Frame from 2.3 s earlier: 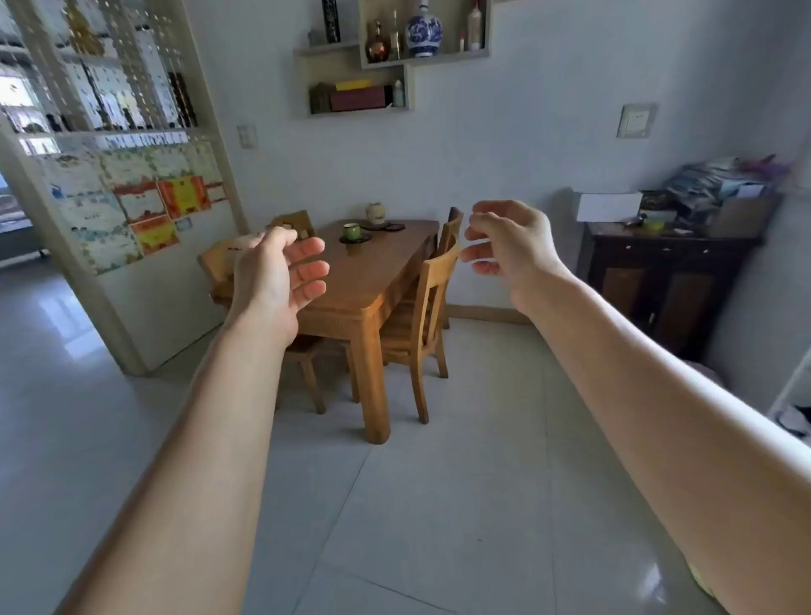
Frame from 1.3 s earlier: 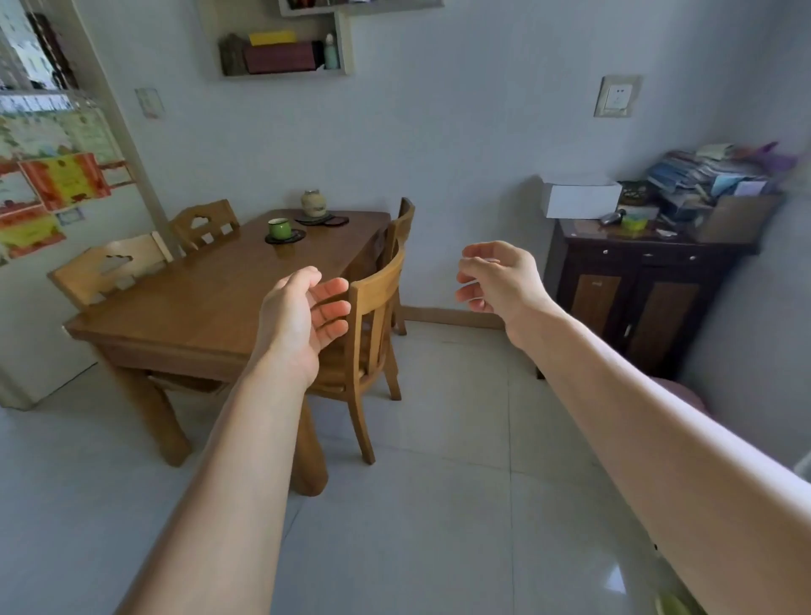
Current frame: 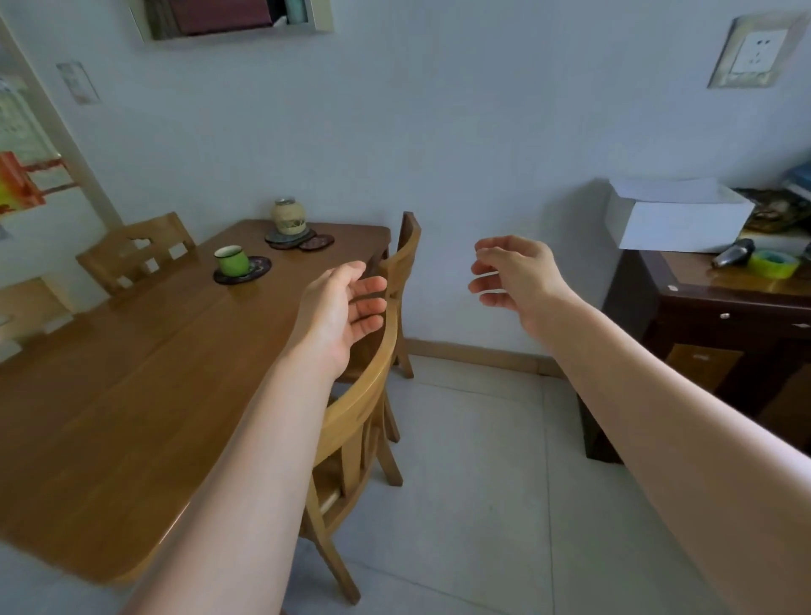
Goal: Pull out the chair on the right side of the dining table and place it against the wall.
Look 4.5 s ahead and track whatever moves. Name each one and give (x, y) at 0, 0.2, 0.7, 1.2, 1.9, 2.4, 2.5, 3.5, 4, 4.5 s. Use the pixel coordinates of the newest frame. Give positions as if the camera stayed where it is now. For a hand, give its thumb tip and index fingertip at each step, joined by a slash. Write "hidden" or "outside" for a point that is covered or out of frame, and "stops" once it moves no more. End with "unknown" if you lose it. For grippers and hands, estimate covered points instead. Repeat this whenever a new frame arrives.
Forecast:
wooden dining chair: (399, 279) (399, 279) (399, 279) (399, 279) (396, 264) (417, 272) (427, 273) (510, 308) (532, 324) (551, 337)
left hand: (360, 265)/(364, 263) (372, 246)/(374, 245) (404, 221)/(407, 222) (395, 236)/(386, 232) (400, 271)/(401, 259) (425, 270)/(424, 260) (440, 268)/(439, 258) (560, 296)/(555, 269) (597, 303)/(590, 270) (636, 305)/(625, 272)
right hand: (484, 255)/(474, 249) (490, 229)/(482, 227) (477, 200)/(471, 199) (424, 218)/(423, 220) (406, 247)/(409, 243) (430, 245)/(431, 243) (444, 242)/(444, 241) (554, 265)/(562, 265) (591, 270)/(595, 269) (625, 271)/(630, 267)

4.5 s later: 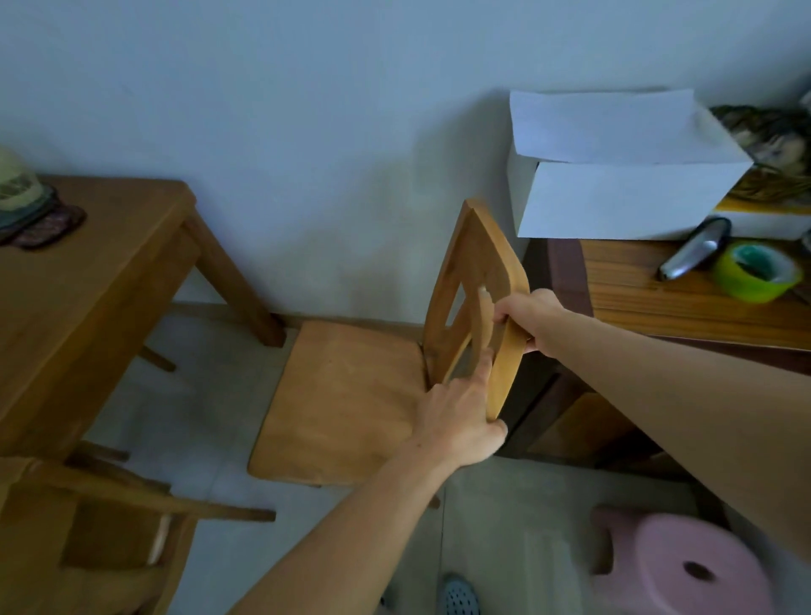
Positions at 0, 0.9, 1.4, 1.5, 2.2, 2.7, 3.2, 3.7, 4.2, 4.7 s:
wooden dining chair: (416, 374) (439, 384) (426, 417) stops
wooden dining chair: (89, 545) (89, 545) (89, 545) (89, 545) (171, 530) (174, 533) (219, 552) (280, 605) (296, 604) outside
left hand: (501, 414)/(490, 337) (557, 426)/(535, 353) (446, 396)/(423, 353) (387, 425)/(383, 383) outside outside outside outside outside unknown
right hand: (497, 319)/(508, 309) (536, 318)/(553, 310) (418, 326)/(412, 325) (367, 352)/(358, 362) outside outside outside outside outside outside

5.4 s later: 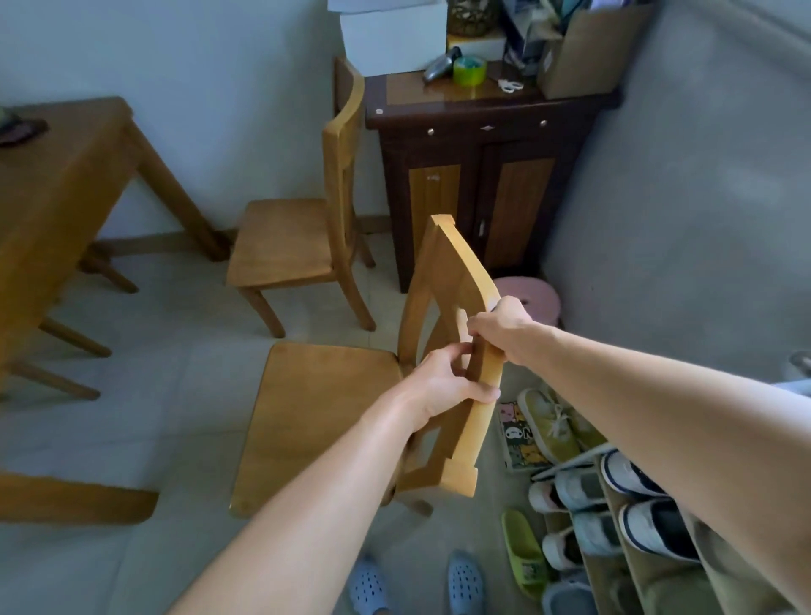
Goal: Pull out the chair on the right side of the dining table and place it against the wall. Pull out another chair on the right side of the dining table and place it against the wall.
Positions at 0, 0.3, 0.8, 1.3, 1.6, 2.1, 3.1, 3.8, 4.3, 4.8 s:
wooden dining chair: (319, 235) (319, 235) (319, 235) (319, 235) (319, 235) (319, 235) (319, 235) (329, 209) (325, 215) (322, 240)
wooden dining chair: (387, 380) (400, 387) (404, 391) (426, 419) stops
left hand: (502, 388)/(481, 348) (540, 391)/(515, 348) (543, 368)/(520, 341) (387, 301)/(386, 291) (239, 293)/(246, 274) (161, 284)/(176, 277) (266, 155)/(276, 157) (328, 137)/(340, 161) (319, 136)/(332, 159) (301, 166)/(327, 202)
right hand: (472, 323)/(482, 321) (505, 323)/(516, 319) (511, 309)/(532, 288) (376, 262)/(378, 230) (259, 267)/(271, 237) (223, 263)/(217, 262) (302, 132)/(315, 128) (335, 115)/(354, 129) (328, 136)/(348, 134) (318, 169)/(338, 167)

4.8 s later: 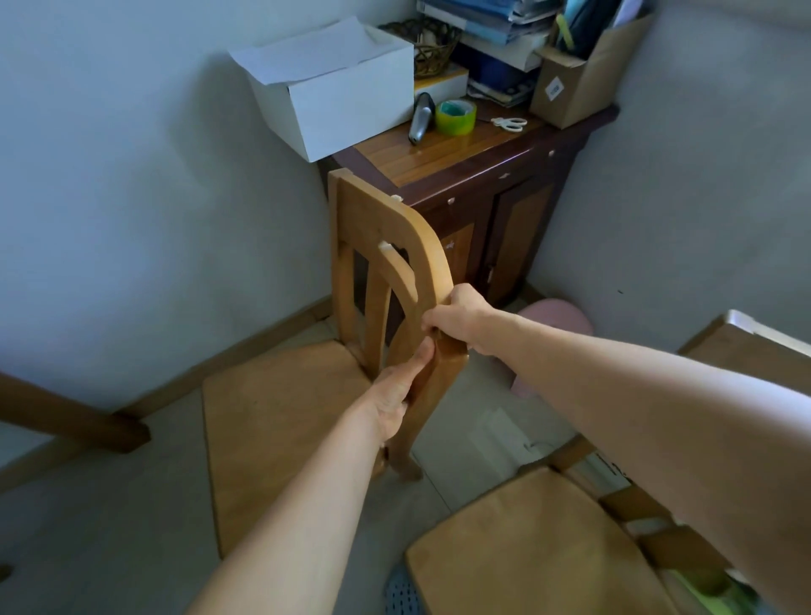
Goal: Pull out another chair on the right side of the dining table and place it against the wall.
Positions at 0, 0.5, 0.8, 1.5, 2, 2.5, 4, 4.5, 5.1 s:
wooden dining chair: (355, 378) (381, 405) (370, 397) (424, 388) (455, 375) (481, 359) (521, 343) (524, 347) (540, 364)
left hand: (438, 340)/(446, 359) (504, 383)/(500, 393) (510, 373)/(486, 370) (598, 348)/(552, 349) (620, 318)/(587, 328) (649, 299)/(610, 311) (722, 351)/(657, 290) (718, 335)/(665, 298) (699, 326)/(634, 297)
right hand: (418, 320)/(437, 302) (470, 337)/(484, 325) (458, 313)/(473, 299) (525, 297)/(529, 273) (562, 286)/(570, 280) (599, 265)/(617, 267) (693, 342)/(708, 334) (692, 323)/(701, 314) (730, 319)/(722, 288)

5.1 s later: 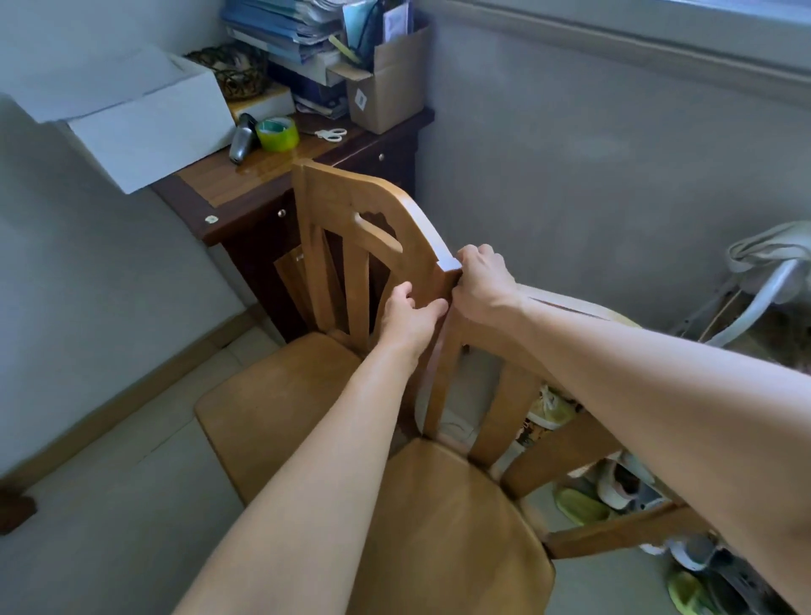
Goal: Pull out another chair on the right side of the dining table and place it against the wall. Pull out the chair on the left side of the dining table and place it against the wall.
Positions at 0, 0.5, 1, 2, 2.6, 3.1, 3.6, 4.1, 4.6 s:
wooden dining chair: (336, 353) (334, 463) (334, 463) (334, 463) (334, 463) hidden hidden hidden hidden
left hand: (443, 296)/(405, 279) (376, 365)/(349, 353) (193, 547)/(193, 523) unknown
right hand: (463, 286)/(461, 261) (417, 346)/(408, 312) (291, 492)/(294, 444) unknown

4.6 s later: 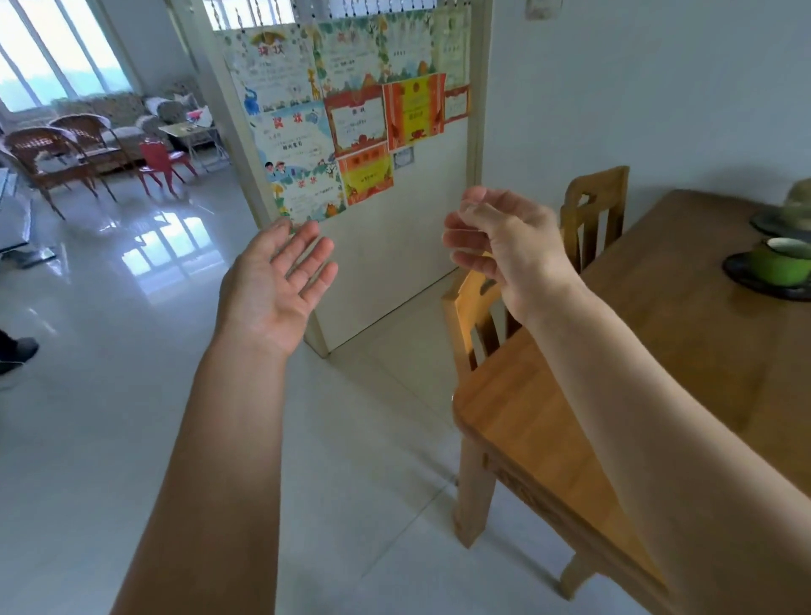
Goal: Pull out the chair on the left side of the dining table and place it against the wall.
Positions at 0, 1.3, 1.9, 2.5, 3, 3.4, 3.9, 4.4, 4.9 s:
wooden dining chair: (593, 218) (593, 218) (593, 218) (584, 208) (585, 214) (566, 197) (518, 186) (499, 179) (496, 177)
left hand: (293, 224)/(297, 221) (432, 116)/(437, 117) (540, 154)/(545, 158) (587, 186)/(584, 195) (584, 193)/(587, 195) (559, 182)/(562, 182) (506, 170)/(509, 170) (488, 157)/(492, 164) (491, 160)/(492, 166)
right hand: (468, 207)/(462, 200) (481, 130)/(482, 126) (584, 153)/(584, 151) (568, 189)/(571, 199) (561, 212)/(567, 213) (535, 197)/(549, 198) (482, 181)/(500, 185) (463, 175)/(481, 181) (471, 163)/(476, 177)

